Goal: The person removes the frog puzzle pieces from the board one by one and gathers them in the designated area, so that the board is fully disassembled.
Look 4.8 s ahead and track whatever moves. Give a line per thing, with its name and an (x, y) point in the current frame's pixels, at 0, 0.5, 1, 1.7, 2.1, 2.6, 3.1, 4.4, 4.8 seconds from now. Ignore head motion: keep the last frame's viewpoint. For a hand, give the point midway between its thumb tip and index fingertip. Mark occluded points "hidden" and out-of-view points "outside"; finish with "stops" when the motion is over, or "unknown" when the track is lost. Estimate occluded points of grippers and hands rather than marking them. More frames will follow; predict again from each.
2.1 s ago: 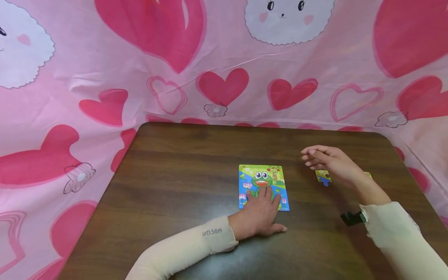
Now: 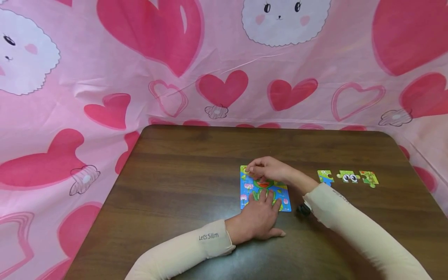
blue puzzle piece with pink lotus: (248, 187) (248, 187) (248, 187) (248, 186) (248, 186) (248, 185) (250, 185) (281, 176) (298, 180)
right hand: (249, 171) (247, 173) (248, 175) (247, 178) (249, 179) (249, 181) (249, 180) (278, 168) (296, 172)

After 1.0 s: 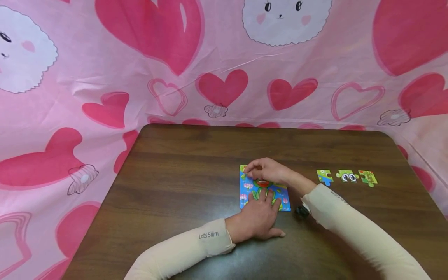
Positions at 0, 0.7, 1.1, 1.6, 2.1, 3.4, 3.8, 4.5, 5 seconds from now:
blue puzzle piece with pink lotus: (247, 186) (248, 185) (248, 185) (248, 185) (249, 184) (280, 176) (298, 180) (327, 195) (335, 196)
right hand: (248, 175) (247, 177) (249, 179) (249, 180) (249, 180) (278, 168) (296, 171) (325, 186) (333, 187)

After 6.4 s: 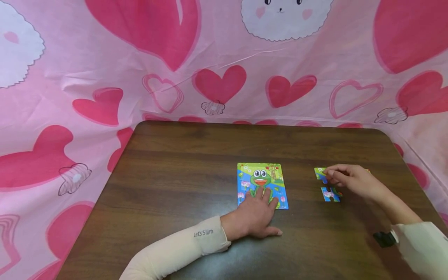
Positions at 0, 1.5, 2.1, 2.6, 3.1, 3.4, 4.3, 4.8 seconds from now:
right hand: (329, 173) (267, 165) (258, 166) (255, 165) (255, 164) (255, 164) (256, 172) (256, 174)

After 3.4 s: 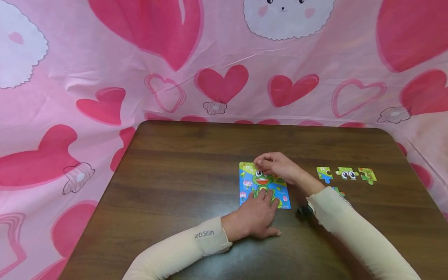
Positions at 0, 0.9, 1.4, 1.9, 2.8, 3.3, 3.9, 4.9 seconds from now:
puzzle piece with frog mouth: (262, 183) (262, 183) (262, 182) (262, 182) (263, 181) (262, 180) (267, 173) (319, 174)
right hand: (257, 163) (258, 171) (258, 173) (255, 177) (257, 175) (254, 176) (261, 162) (313, 161)

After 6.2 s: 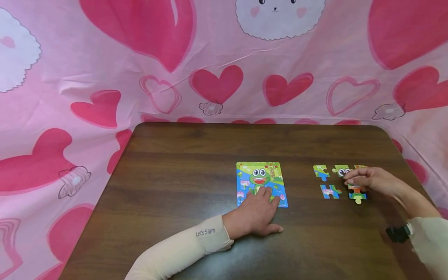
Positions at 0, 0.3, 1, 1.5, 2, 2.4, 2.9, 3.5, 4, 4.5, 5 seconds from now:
left hand: (282, 217) (282, 217) (282, 217) (282, 217) (279, 221) (279, 226) stops
right hand: (349, 182) (349, 182) (354, 176) (354, 165) (336, 157) (322, 155) (298, 159) (273, 163) (265, 168) (266, 170) (267, 174)

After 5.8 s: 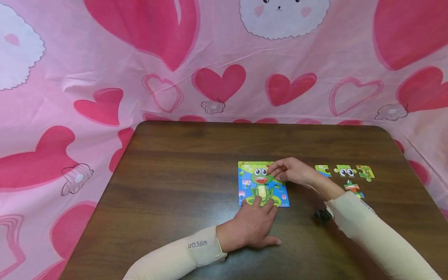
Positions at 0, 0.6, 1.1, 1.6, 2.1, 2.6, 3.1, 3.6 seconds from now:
blue and green edge puzzle piece: (276, 181) (277, 181) (290, 175) (321, 170) (350, 177) (370, 186) (381, 195) (381, 195)
right hand: (272, 177) (275, 175) (289, 168) (322, 163) (350, 172) (368, 180) (381, 186) (382, 185)

